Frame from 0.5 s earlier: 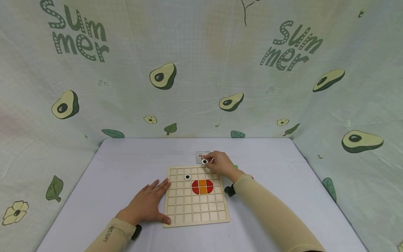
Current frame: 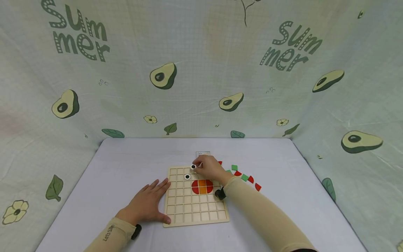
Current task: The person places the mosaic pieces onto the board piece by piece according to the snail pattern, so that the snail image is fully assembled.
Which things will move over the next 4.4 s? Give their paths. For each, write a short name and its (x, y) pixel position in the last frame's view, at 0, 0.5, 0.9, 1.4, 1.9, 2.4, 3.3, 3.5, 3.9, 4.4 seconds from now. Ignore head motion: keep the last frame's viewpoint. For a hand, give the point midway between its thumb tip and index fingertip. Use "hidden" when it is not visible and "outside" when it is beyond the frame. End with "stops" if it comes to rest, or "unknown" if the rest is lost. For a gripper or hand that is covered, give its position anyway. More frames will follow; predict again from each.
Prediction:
white eye tile with black pupil: (193, 167) (185, 173) (181, 176) stops
right hand: (194, 170) (185, 176) (181, 179) (180, 180) (180, 179) (182, 177) (209, 168) (225, 168) (231, 171) (230, 168)

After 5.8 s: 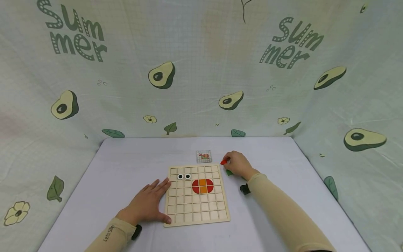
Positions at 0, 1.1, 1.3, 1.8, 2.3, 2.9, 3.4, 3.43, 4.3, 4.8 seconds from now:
red quarter-circle tile: (224, 162) (210, 164) (207, 166) (202, 168) (194, 172) (183, 180) (180, 183) stops
right hand: (226, 165) (211, 167) (208, 169) (203, 170) (195, 174) (182, 183) stops

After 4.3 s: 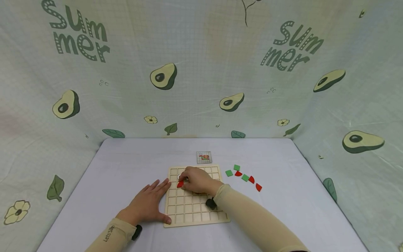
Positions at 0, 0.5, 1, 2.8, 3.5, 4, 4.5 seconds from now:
right hand: (181, 186) (181, 185) (213, 171) (237, 179) (236, 178) (235, 177) (237, 174)

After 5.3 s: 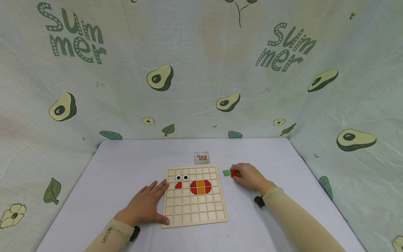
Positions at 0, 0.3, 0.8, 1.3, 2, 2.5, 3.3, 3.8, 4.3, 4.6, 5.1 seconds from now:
red quarter-circle tile: (234, 174) (234, 174) (233, 172) (212, 172) (188, 181) (188, 183) (186, 185) stops
right hand: (234, 177) (234, 177) (233, 175) (212, 176) (186, 184) (187, 186) (185, 188) (185, 188) (186, 188) stops

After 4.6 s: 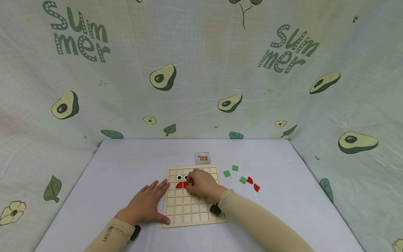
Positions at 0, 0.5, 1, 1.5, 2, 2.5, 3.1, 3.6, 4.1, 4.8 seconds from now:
green square tile: (227, 174) (227, 174) (227, 174) (227, 174) (227, 174) (227, 173) (227, 174) (227, 174) (224, 173) (199, 181)
right hand: (187, 188) (189, 186) (200, 182) (215, 179) (231, 177) (230, 175) (230, 177) (229, 177) (226, 177) (200, 184)

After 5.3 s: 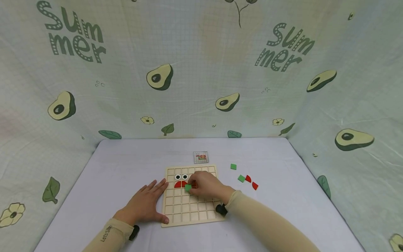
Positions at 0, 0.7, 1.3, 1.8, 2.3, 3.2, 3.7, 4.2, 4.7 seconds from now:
right hand: (189, 191) (187, 194) (186, 195) (186, 195) (189, 192) (247, 178) stops

